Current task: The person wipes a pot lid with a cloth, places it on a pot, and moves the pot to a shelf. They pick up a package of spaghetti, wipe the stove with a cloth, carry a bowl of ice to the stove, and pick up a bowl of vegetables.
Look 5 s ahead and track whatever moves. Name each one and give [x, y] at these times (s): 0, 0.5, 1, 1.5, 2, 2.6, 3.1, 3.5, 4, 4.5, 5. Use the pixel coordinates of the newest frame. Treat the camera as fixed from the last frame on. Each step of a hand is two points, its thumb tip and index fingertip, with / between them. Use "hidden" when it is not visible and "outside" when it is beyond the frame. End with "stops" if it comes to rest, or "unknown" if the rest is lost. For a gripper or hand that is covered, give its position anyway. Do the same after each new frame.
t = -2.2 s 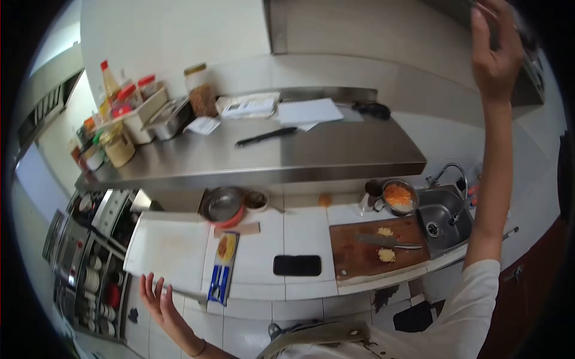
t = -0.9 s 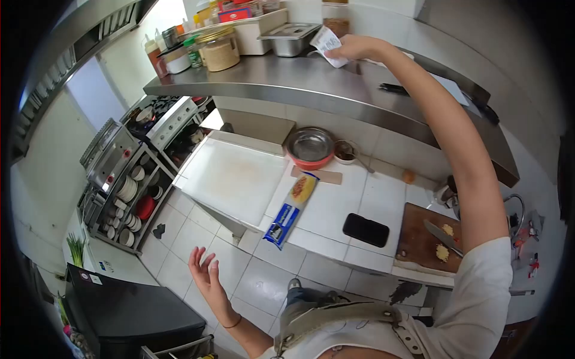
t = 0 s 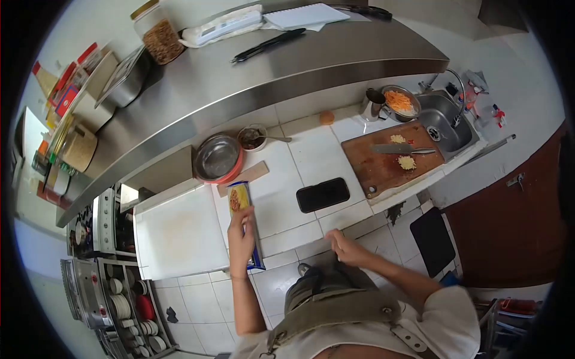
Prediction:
brown cardboard strip: [246, 177] [268, 157] hidden hidden hidden hidden hidden hidden hidden hidden hidden
black smartphone: [323, 195] [323, 195] [323, 195] [323, 195] [327, 193] [401, 187] [433, 32] [400, 30] stops
whole onion: [327, 118] [327, 118] [327, 118] [327, 118] [327, 118] [327, 118] [327, 118] [327, 118] [327, 118] [325, 133] [322, 152]
left hand: [250, 218]/[248, 208] [265, 159]/[268, 154] [354, 266]/[357, 255] [368, 232]/[370, 221] [332, 207]/[318, 184] [386, 219]/[364, 182] [291, 254]/[271, 239] [246, 268]/[227, 258] [213, 205]/[214, 197] [200, 189]/[207, 182] [207, 245]/[210, 237]
right hand: [333, 245]/[327, 238] [356, 251]/[352, 247] [359, 257]/[353, 255] [375, 205]/[369, 199] [377, 244]/[375, 241] [423, 168]/[414, 153] [468, 38]/[458, 34] [424, 33]/[438, 31] [279, 131]/[280, 126] [280, 123]/[281, 124] [321, 119]/[323, 114]

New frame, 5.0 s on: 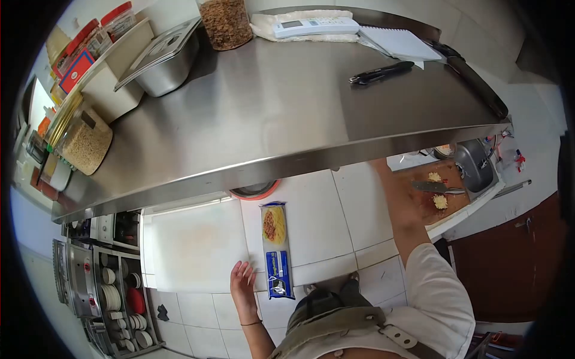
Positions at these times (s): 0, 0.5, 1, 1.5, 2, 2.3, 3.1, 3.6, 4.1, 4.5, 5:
whole onion: [367, 183] [362, 207] [381, 240] [415, 185] [413, 188] [417, 192] hidden hidden hidden hidden hidden
dark grey cloth: [163, 313] [163, 313] [163, 313] [163, 313] [163, 313] [163, 313] [163, 313] [163, 313] [163, 313] [162, 313] [161, 330]
left hand: [238, 273]/[240, 262] [294, 253]/[296, 243] [366, 261]/[364, 247] [313, 281]/[300, 270] [279, 298]/[266, 296] [278, 291]/[272, 291] [260, 354]/[262, 355] outside/[227, 357] [181, 355]/outside [189, 355]/outside [179, 357]/outside
right hand: [364, 144]/[366, 139] [359, 211]/[366, 200] [382, 250]/[385, 233] [418, 192]/[419, 179] [410, 196]/[413, 179] [414, 203]/[420, 187] [214, 358]/outside [163, 336]/[161, 336] [163, 321]/[162, 319] [167, 321]/[163, 318] [158, 332]/[158, 331]

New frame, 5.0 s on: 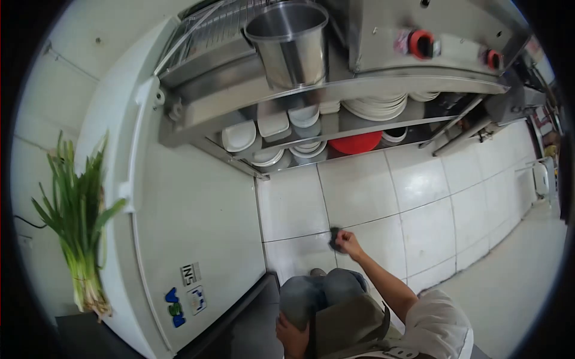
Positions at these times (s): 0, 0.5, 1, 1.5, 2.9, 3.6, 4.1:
dark grey cloth: [337, 240] [357, 309] [393, 131] hidden hidden hidden hidden
left hand: [306, 322]/[280, 315] [353, 310]/[353, 295] [347, 250]/[335, 236] [349, 248]/[323, 232] [318, 327]/[310, 294] outside/[495, 336] [471, 350]/[486, 326]
right hand: [335, 241]/[339, 240] [368, 331]/[379, 319] [400, 134]/[409, 132] [416, 82]/[408, 76] outside unknown

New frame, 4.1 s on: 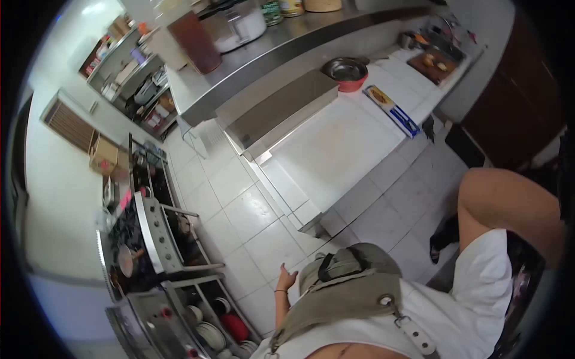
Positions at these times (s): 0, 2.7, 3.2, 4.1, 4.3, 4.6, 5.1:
brown wooden door: [517, 103] [517, 103] [517, 103] [517, 103] [517, 103] [517, 103] [532, 76]

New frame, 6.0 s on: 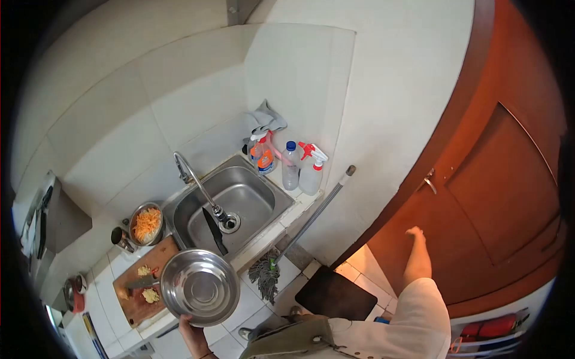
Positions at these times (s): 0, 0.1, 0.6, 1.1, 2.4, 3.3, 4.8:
empty steel bowl: [199, 287] [201, 282] [280, 273] [363, 281] [451, 206] hidden hidden
brown wooden door: [490, 193] [494, 193] [495, 221] [495, 221] [495, 221] [495, 221] hidden
left hand: [188, 316]/[188, 304] [188, 309]/[189, 298] [251, 280]/[255, 268] [270, 286]/[270, 273] [217, 346]/[218, 347] outside outside
right hand: [407, 233]/[410, 231] [400, 246]/[404, 246] [322, 277]/[312, 277] [376, 295]/[376, 293] [453, 215]/[454, 212] [390, 242]/[387, 243] unknown

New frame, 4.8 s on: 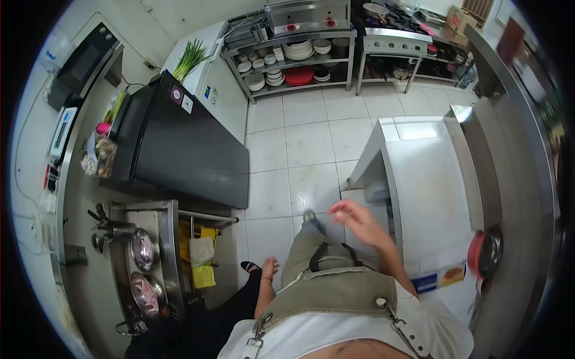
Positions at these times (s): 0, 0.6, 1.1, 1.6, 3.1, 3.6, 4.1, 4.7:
pink cloth: [429, 31] [429, 31] [429, 31] [429, 31] [429, 43] [389, 35] [405, 34] [415, 34]
left hand: [276, 259]/[277, 259] [254, 146]/[255, 149] [307, 84]/[306, 87] unknown
right hand: [341, 212]/[334, 208] outside outside unknown

